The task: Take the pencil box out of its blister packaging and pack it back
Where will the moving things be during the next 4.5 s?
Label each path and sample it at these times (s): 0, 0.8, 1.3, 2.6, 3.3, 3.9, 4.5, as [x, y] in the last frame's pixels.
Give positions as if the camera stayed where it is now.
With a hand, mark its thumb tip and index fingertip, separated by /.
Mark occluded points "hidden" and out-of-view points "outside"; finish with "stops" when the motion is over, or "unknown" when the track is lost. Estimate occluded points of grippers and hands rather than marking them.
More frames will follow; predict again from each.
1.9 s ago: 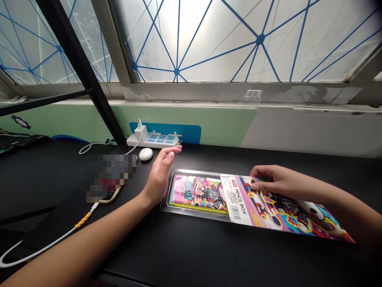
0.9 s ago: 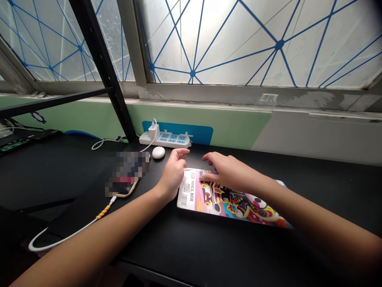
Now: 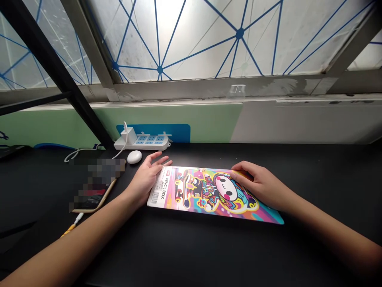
colorful printed backing card: [212, 193] [209, 182] [198, 180] [212, 203] [201, 166] [197, 177] [202, 179]
clear plastic blister tray: hidden hidden [198, 165] [210, 183] [201, 176] hidden hidden
green cartoon pencil box: hidden hidden [198, 172] [206, 182] [201, 175] hidden hidden
left hand: [165, 165]/[163, 153] [157, 151]/[160, 155] [144, 147]/[148, 159] [185, 195]/[187, 163] [172, 178]/[170, 167] [180, 194]/[180, 182] [157, 168]/[162, 158]
right hand: [230, 173]/[232, 177] [235, 179]/[246, 167] [237, 184]/[246, 183] [231, 185]/[232, 164] [237, 183]/[234, 168] [226, 195]/[213, 192] [223, 197]/[211, 187]

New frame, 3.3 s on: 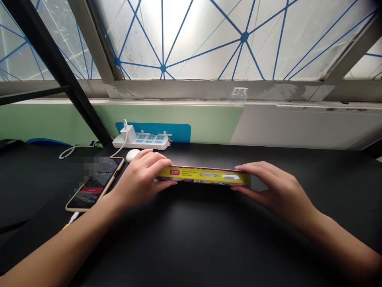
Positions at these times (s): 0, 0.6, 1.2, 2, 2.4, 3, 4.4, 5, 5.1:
colorful printed backing card: [203, 167] [196, 178] [198, 181] [223, 180] [237, 182] [235, 179] [268, 180] [311, 183] [317, 216]
clear plastic blister tray: [203, 177] hidden hidden [163, 184] [167, 193] [168, 185] [176, 178] stops
green cartoon pencil box: [203, 176] hidden hidden hidden [175, 178] [165, 171] [179, 172] [176, 170] [176, 170]
left hand: [174, 178]/[172, 168] [181, 195]/[181, 183] [158, 168]/[163, 158] [175, 171]/[171, 161] [162, 168]/[161, 158] [146, 158]/[146, 150] [184, 181]/[183, 163] [177, 176]/[178, 161] [175, 172]/[178, 161]
right hand: [239, 185]/[236, 170] [227, 197]/[215, 194] [224, 199]/[213, 189] [223, 214]/[211, 183] [240, 206]/[225, 186] [229, 196]/[218, 174] [242, 187]/[214, 179] [280, 185]/[241, 164] [261, 211]/[225, 186]

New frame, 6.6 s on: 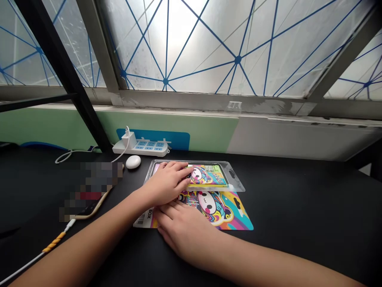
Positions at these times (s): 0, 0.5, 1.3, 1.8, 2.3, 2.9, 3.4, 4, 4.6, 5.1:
colorful printed backing card: [198, 207] [188, 219] stops
clear plastic blister tray: [194, 176] [182, 183] [194, 187] stops
green cartoon pencil box: [191, 175] [191, 177] [191, 175] [198, 195] [201, 222] [208, 234] [208, 231] [203, 223] [202, 219] [200, 218]
left hand: [189, 179]/[194, 170] [189, 179]/[195, 170] [177, 165]/[171, 160] [174, 200]/[166, 188] [161, 247]/[161, 207] [160, 252]/[150, 192] [160, 247]/[155, 204] [157, 229]/[154, 228] [157, 231]/[152, 227] [156, 240]/[153, 195]
right hand: [157, 228]/[153, 216] [203, 171]/[205, 170] [211, 186]/[214, 168] [233, 201]/[226, 190] [233, 251]/[230, 219] [243, 204]/[229, 201] [252, 211]/[238, 204] [242, 221]/[235, 211] [241, 213]/[235, 198] [194, 208]/[193, 202]

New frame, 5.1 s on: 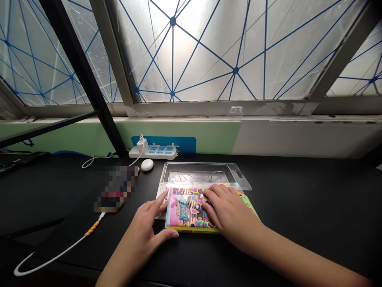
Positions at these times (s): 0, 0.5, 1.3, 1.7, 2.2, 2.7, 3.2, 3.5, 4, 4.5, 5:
clear plastic blister tray: [204, 175] [204, 175] [204, 175] [204, 175] [204, 175] [204, 175] [204, 175] [204, 175] [204, 175] [204, 175] [200, 165]
green cartoon pencil box: [209, 210] [209, 211] [209, 207] [209, 207] [209, 216] [212, 213] [211, 207] [211, 190] [197, 166] [197, 171] [196, 170]
left hand: [172, 228]/[168, 191] [174, 225]/[169, 188] [176, 230]/[163, 185] [177, 228]/[166, 185] [174, 225]/[172, 195] [168, 214]/[163, 189] [179, 230]/[165, 186] [185, 206]/[169, 168] [184, 176]/[177, 158] [182, 183]/[179, 166] [176, 179]/[179, 165]
right hand: [204, 202]/[203, 197] [209, 198]/[202, 200] [202, 191]/[203, 197] [202, 189]/[201, 195] [237, 257]/[238, 251] [254, 230]/[242, 190] [249, 225]/[242, 188] [247, 205]/[242, 173] [222, 167]/[220, 157] [223, 172]/[217, 166] [205, 243]/[188, 199]

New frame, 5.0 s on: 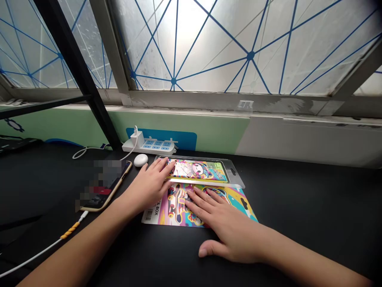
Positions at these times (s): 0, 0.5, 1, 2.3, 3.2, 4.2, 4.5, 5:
colorful printed backing card: [198, 205] [203, 224] [207, 231] [273, 215] [272, 216] [279, 221] [248, 215] [216, 211]
clear plastic blister tray: [197, 173] [195, 172] [194, 171] [201, 197] [207, 201] [196, 230] [148, 226] hidden
green cartoon pencil box: [194, 171] [191, 169] [192, 168] [184, 193] [185, 195] [197, 204] [197, 204] hidden
left hand: [171, 179]/[175, 163] [177, 179]/[173, 163] [183, 175]/[185, 164] [184, 184]/[182, 179] [192, 192]/[189, 183] [142, 152]/[164, 157] [141, 152]/[162, 157] [164, 169]/[165, 161]
right hand: [197, 262]/[181, 204] [196, 217]/[197, 206] [197, 207]/[207, 205] [236, 186]/[245, 195] [235, 186]/[248, 194] [245, 200]/[239, 190] [207, 196]/[207, 180] [184, 187]/[186, 173]

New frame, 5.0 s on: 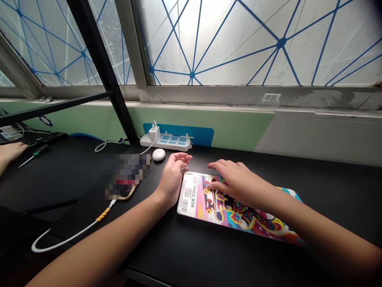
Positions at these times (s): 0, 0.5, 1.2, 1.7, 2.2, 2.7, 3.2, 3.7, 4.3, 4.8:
colorful printed backing card: [240, 207] [245, 207] [244, 203] [243, 201] [240, 198] [252, 189] [237, 203] [230, 214] [242, 207] [237, 172]
clear plastic blister tray: hidden hidden hidden hidden hidden [247, 168] [233, 185] [231, 192] [242, 188] [236, 182]
green cartoon pencil box: hidden hidden hidden hidden hidden [243, 170] [228, 187] [226, 192] [235, 187] [233, 182]
left hand: [186, 164]/[186, 156] [192, 174]/[190, 157] [189, 167]/[190, 162] [192, 169]/[190, 163] [196, 165]/[193, 161] [192, 155]/[193, 162] [208, 191]/[208, 171] [201, 204]/[211, 175] [210, 184]/[208, 151] [202, 179]/[203, 167]
right hand: [207, 182]/[206, 169] [267, 190]/[262, 194] [269, 189]/[267, 192] [268, 187]/[268, 191] [271, 189]/[279, 188] [283, 192]/[307, 189] [273, 209]/[271, 197] [257, 210]/[254, 186] [271, 195]/[270, 178] [278, 196]/[281, 175]

